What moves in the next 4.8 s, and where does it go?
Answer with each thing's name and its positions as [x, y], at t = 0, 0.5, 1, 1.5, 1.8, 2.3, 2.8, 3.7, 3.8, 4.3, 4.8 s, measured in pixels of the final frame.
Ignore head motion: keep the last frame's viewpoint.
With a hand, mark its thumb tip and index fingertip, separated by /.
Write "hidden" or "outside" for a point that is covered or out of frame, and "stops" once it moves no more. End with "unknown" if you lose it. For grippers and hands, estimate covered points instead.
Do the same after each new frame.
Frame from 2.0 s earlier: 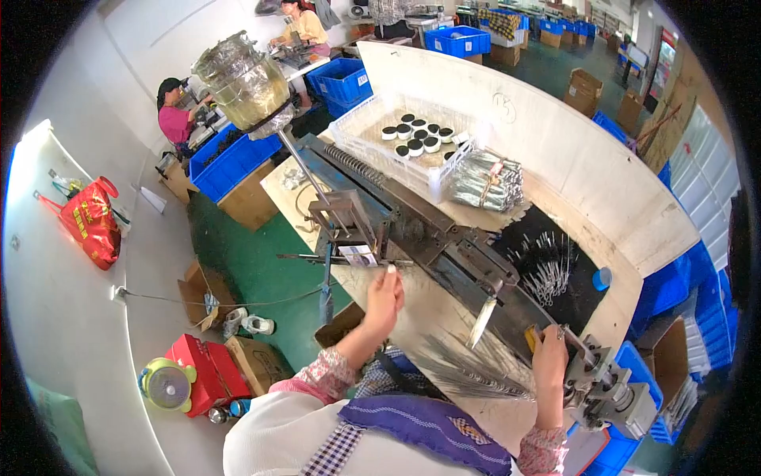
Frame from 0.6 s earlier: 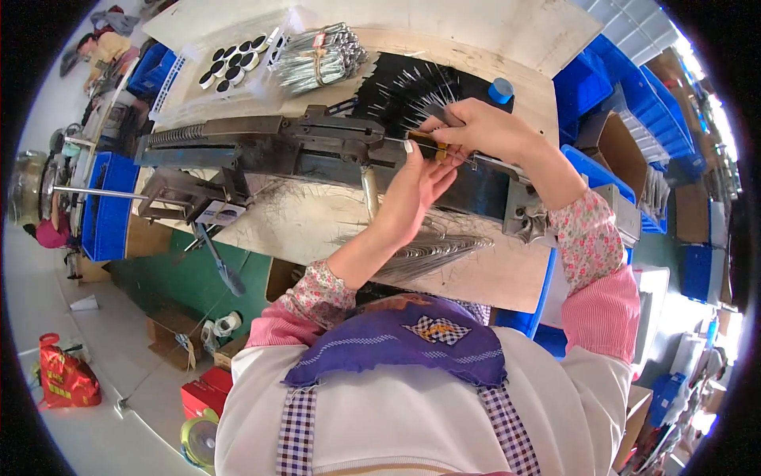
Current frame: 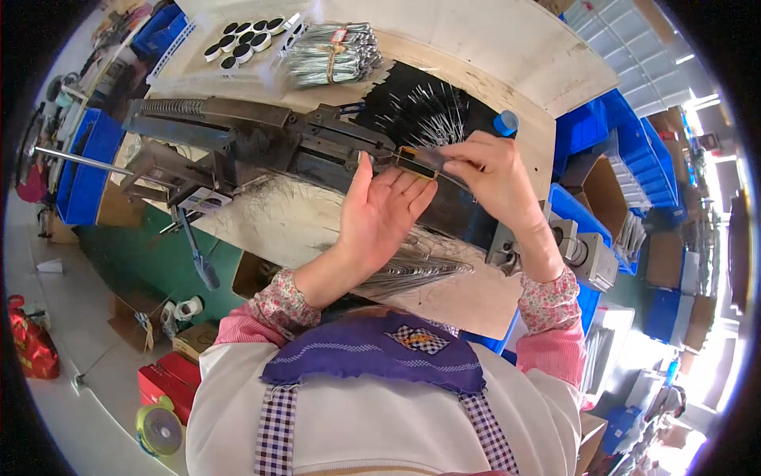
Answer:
small yellow bristle holder: [417, 162] [420, 162] [416, 161] [411, 161] [415, 162] [442, 195] stops
flat metal scraper plate: [432, 157] [429, 155] [424, 152] hidden hidden hidden hidden [436, 181] [436, 185] [446, 182] [456, 179]
blue dispenser lever: [201, 262] [201, 262] [201, 262] [201, 262] [201, 262] [201, 262] [157, 259] [191, 263] stops
U-shaped brush wire: hidden hidden hidden hidden hidden hidden [467, 220] [391, 198] [392, 205] [419, 194] [445, 183]
left hand: [360, 151]/[423, 158] [366, 145]/[424, 156] [360, 146]/[418, 152] [357, 147]/[419, 160] [379, 138]/[419, 151] [420, 235]/[435, 210] [168, 270]/[135, 263] [398, 227]/[400, 237] [396, 230]/[398, 242] [253, 225]/[258, 244] [432, 194]/[432, 194]
right hand: [451, 164]/[444, 153] [453, 165]/[446, 157] [442, 162]/[435, 153] [443, 184]/[447, 177] [443, 173]/[439, 160] [439, 257]/[446, 248] [524, 232]/[521, 227] [451, 183]/[447, 173] [452, 188]/[453, 184] [469, 205]/[467, 198] [460, 192]/[469, 182]

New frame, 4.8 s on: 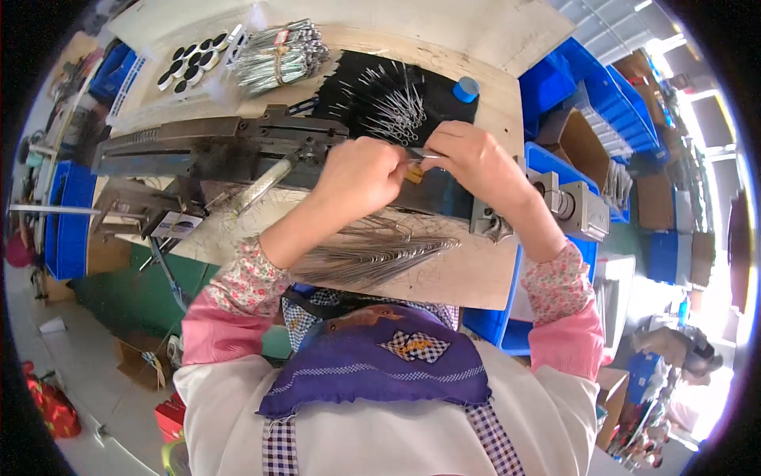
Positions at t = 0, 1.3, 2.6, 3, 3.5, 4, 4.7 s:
small yellow bristle holder: [414, 173] [413, 166] [507, 210] [384, 140] [392, 146] [376, 146] [378, 145]
flat metal scraper plate: [422, 154] hidden hidden [408, 129] [396, 117] [395, 140] [385, 124]
blue dispenser lever: [176, 289] [169, 268] [192, 281] stops
U-shaped brush wire: [413, 159] [384, 146] stops
left hand: [401, 173]/[402, 173] [188, 278]/[176, 269] [394, 154]/[403, 169] [385, 151]/[397, 166] [361, 137]/[410, 140] [326, 150]/[384, 142] [324, 143]/[382, 139]
right hand: [429, 166]/[436, 153] [419, 166]/[425, 148] [515, 195]/[518, 193] [401, 145]/[395, 138] [411, 140]/[399, 130] [416, 136]/[407, 130] [409, 128]/[400, 123]

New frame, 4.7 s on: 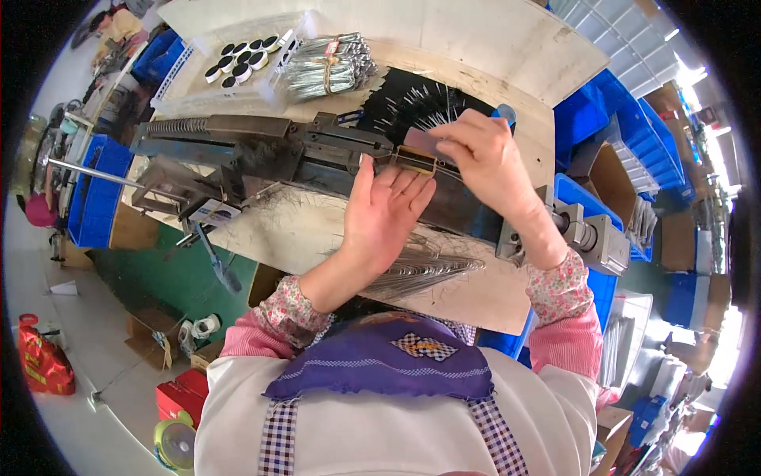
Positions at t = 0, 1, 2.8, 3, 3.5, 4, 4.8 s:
small yellow bristle holder: [415, 161] [410, 154] [425, 193] stops
flat metal scraper plate: [423, 142] hidden [462, 174] [454, 180] [447, 168] [439, 156] [406, 154]
whitish clamp lever handle: [377, 207] [377, 207] [377, 207] [384, 183] [307, 184] [333, 192] [376, 207]
U-shaped brush wire: [417, 161] hidden [434, 168] [428, 161] hidden hidden hidden
U-shaped brush wire: hidden hidden hidden [380, 178] [463, 203] [402, 153] [389, 151]
left hand: [365, 153]/[420, 155] [360, 148]/[410, 157] [392, 235]/[397, 246] [407, 211]/[418, 229] [449, 215]/[446, 223] [372, 165]/[382, 152] [402, 219]/[395, 206]
right hand: [445, 147]/[437, 141] [438, 173]/[440, 162] [473, 184]/[466, 175] [465, 185]/[459, 172] [472, 126]/[481, 120] [422, 161]/[420, 147] [399, 161]/[401, 151]

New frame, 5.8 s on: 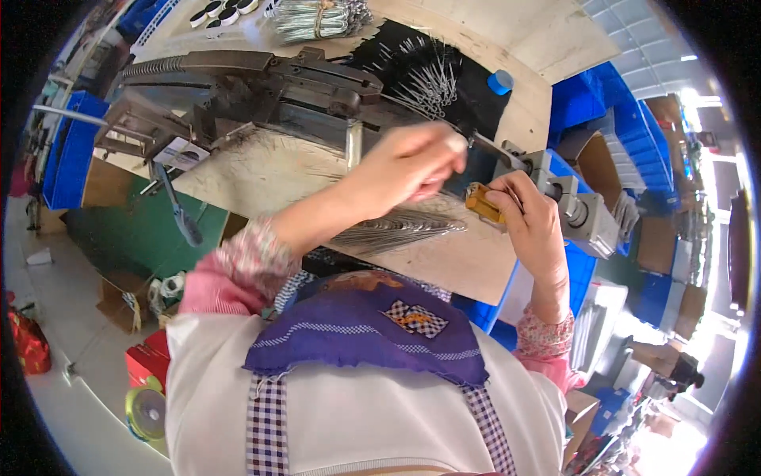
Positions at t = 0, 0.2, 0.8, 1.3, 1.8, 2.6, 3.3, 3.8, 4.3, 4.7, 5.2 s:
small yellow bristle holder: [485, 205] [501, 202] [420, 109] [404, 101] [404, 107] [405, 101] [410, 120] [438, 139] stops
flat metal scraper plate: [514, 196] [498, 165] [445, 82] [421, 110] [410, 96] [439, 80] [426, 157] [419, 195] [555, 208] [507, 175] [434, 136]
whitish clamp lever handle: [353, 145] [353, 145] [353, 145] [353, 145] [353, 145] [353, 145] [353, 145] [353, 145] [353, 145] [353, 145] [356, 129]
U-shaped brush wire: hidden hidden hidden hidden hidden hidden hidden [392, 180] [481, 191] [415, 166] [335, 89]
left hand: [440, 136]/[441, 161] [439, 122]/[441, 142] [406, 109]/[424, 130] [360, 87]/[421, 104] [357, 96]/[414, 103] [348, 85]/[410, 101] [384, 106]/[403, 114] [255, 194]/[211, 157] [248, 202]/[206, 165] [384, 218]/[391, 216] [348, 123]/[358, 139]
right hand: [492, 199]/[496, 195] [516, 188]/[511, 177] [433, 101]/[421, 96] [448, 124]/[434, 98] [433, 107]/[427, 99] [440, 90]/[442, 75] [443, 166]/[440, 144] [416, 204]/[422, 195] [528, 188]/[529, 189] [521, 173]/[515, 155] [453, 143]/[448, 133]

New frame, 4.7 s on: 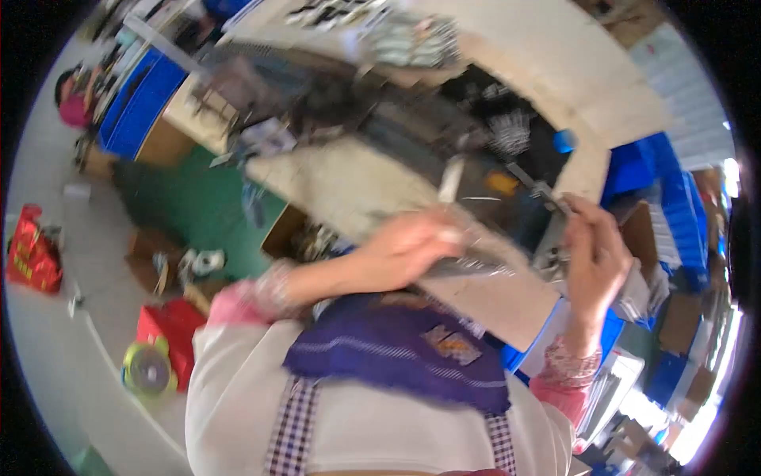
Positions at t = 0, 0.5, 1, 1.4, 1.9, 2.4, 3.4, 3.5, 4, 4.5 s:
small yellow bristle holder: [502, 183] [502, 183] [502, 183] [502, 183] hidden hidden [529, 213] [536, 224] [467, 149] [488, 161]
flat metal scraper plate: [555, 223] [497, 178] [498, 162] [498, 148] [477, 138] [482, 135] [559, 213] [567, 227] [538, 177] [507, 135]
whitish clamp lever handle: [451, 181] [434, 157] [369, 132] [369, 132] [387, 138] [425, 176] [430, 173] stops
U-shaped brush wire: [509, 167] [488, 152] hidden hidden hidden hidden hidden hidden hidden hidden
U-shaped brush wire: [482, 200] [446, 112] [538, 195] [495, 136] [478, 129] [476, 123] [482, 133] stops
left hand: [447, 241]/[452, 241] [433, 150]/[440, 166] [516, 201]/[505, 210] [459, 127]/[466, 122] [395, 98]/[432, 125] [444, 178]/[439, 167] [512, 191]/[506, 202] [499, 182]/[496, 195] [479, 155]/[484, 171] [473, 138]/[503, 158]
right hand: [568, 220]/[566, 204] [513, 187]/[510, 177] [533, 125]/[536, 124] [493, 146]/[490, 137] [467, 141]/[469, 134] [473, 135]/[475, 130] [544, 200]/[557, 206] [551, 214]/[562, 219] [486, 154]/[484, 150] [492, 149]/[479, 143]

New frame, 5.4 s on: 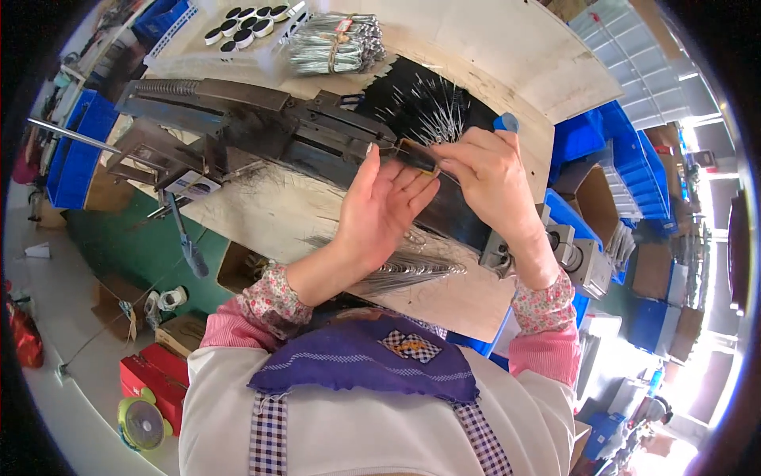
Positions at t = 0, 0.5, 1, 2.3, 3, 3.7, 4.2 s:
small yellow bristle holder: [416, 157] [417, 154] [418, 157] [440, 182] [440, 182] [440, 182] hidden
flat metal scraper plate: [422, 149] [432, 142] [428, 149] [426, 249] [518, 247] [450, 191] hidden
whitish clamp lever handle: [364, 199] [364, 199] [364, 199] [364, 199] [364, 199] [332, 156] [296, 169]
U-shaped brush wire: hidden hidden hidden [404, 228] [447, 256] [454, 216] [457, 195]
left hand: [373, 144]/[423, 153] [363, 143]/[420, 152] [369, 142]/[425, 152] [268, 242]/[234, 202] [420, 299]/[414, 249] [296, 161]/[317, 165] [452, 200]/[448, 208]
right hand: [449, 162]/[441, 153] [455, 147]/[450, 135] [449, 159]/[444, 152] [425, 256]/[433, 243] [478, 241]/[480, 231] [467, 193]/[463, 183] [464, 176]/[469, 169]

